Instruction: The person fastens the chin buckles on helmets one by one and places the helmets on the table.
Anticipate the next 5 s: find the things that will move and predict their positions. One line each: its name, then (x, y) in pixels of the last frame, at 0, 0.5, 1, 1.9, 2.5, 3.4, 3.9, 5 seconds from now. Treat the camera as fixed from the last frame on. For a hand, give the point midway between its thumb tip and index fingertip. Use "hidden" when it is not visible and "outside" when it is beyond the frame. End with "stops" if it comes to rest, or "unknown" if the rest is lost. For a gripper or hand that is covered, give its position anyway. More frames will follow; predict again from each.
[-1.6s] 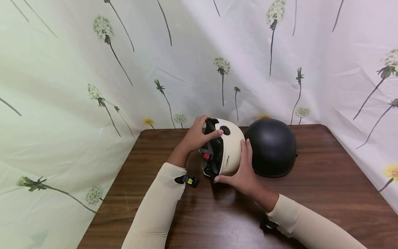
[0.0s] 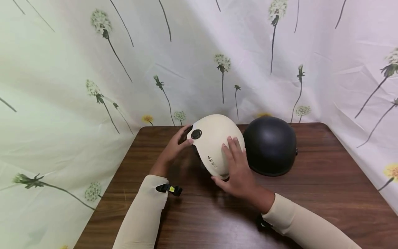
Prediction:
cream helmet: (217, 144) (212, 145) (211, 146) (208, 155) (208, 152) stops
left hand: (184, 131) (180, 136) (183, 135) (189, 138) (187, 137) (187, 133) (196, 138) (240, 144)
right hand: (210, 162) (204, 164) (202, 165) (202, 167) (203, 165) (206, 166) (220, 169) (267, 148)

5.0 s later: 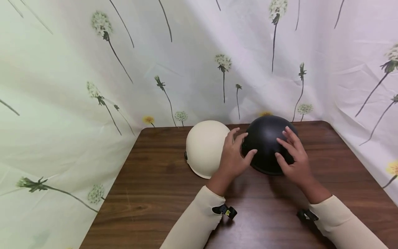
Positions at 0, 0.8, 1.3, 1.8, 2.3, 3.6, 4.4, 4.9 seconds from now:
left hand: (243, 142) (250, 141) (253, 143) (255, 144) (255, 146) (262, 147) stops
right hand: (269, 146) (291, 140) (293, 140) (287, 144) (286, 145) (289, 142) (293, 143) (289, 145)

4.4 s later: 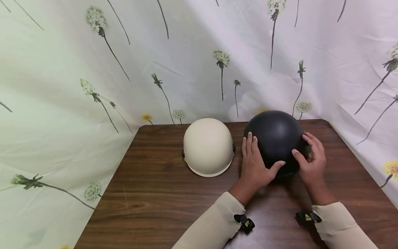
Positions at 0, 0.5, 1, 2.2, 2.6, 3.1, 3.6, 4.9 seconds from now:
left hand: (261, 148) (260, 145) (264, 145) (260, 147) (259, 146) (255, 138) (246, 134) (249, 138)
right hand: (290, 143) (286, 146) (287, 145) (276, 151) (279, 151) (280, 152) (275, 153) (268, 155)

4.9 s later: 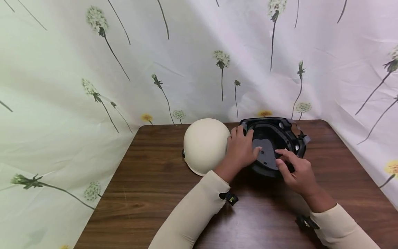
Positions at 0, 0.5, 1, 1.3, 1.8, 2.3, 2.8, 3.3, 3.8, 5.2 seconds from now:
left hand: (248, 139) (252, 138) (252, 139) (253, 141) (251, 139) (248, 143) (245, 147) (244, 145) (249, 137) (244, 135)
right hand: (268, 156) (271, 157) (284, 148) (295, 140) (298, 138) (301, 135) (300, 134) (302, 134) (309, 129) (322, 127)

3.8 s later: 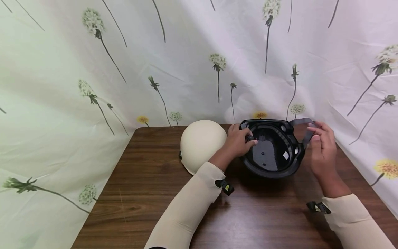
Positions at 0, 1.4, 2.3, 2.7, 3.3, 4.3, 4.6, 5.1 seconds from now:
right hand: (303, 130) (315, 128) (330, 127) (326, 128) (329, 120) (367, 107) (369, 101) (352, 90)

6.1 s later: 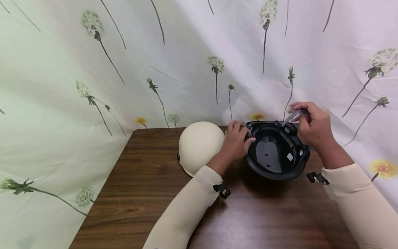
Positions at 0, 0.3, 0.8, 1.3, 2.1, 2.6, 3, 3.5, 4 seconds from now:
right hand: (291, 109) (277, 119) (268, 133) (268, 134) (262, 130) (260, 130) (258, 131) (258, 129) (255, 131)

